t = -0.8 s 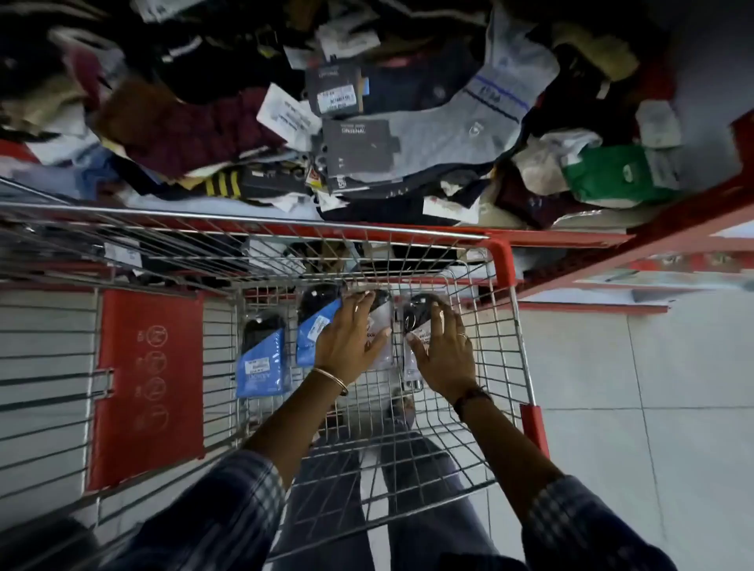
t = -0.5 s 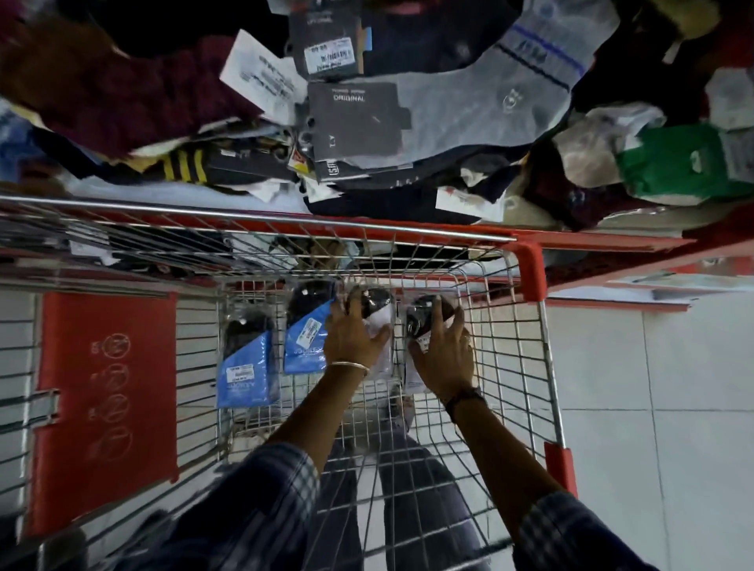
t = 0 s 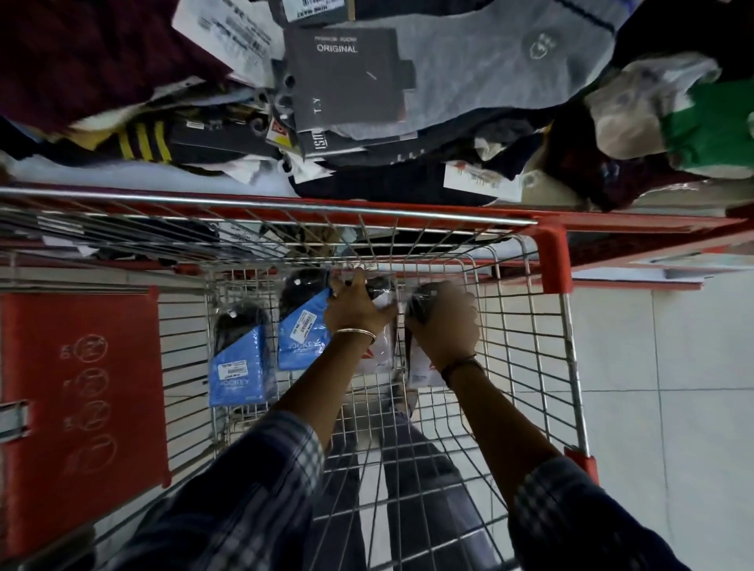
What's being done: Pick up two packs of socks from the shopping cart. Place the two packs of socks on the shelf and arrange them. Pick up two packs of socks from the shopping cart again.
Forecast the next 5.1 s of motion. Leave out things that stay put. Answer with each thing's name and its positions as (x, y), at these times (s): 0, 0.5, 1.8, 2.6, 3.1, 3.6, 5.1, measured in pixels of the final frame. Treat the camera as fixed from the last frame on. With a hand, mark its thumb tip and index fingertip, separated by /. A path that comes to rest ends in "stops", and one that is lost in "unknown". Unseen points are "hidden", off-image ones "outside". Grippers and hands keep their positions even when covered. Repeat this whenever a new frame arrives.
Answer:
grey and black Reebok sock pack: (376, 324) (354, 331) hidden hidden hidden hidden hidden
blue and black Jockey sock pack: (304, 320) (304, 320) (304, 320) (304, 320) (304, 320) (304, 320) (311, 347)
left hand: (398, 305)/(360, 274) (390, 329)/(331, 286) unknown
right hand: (404, 310)/(445, 290) (413, 335)/(466, 293) unknown

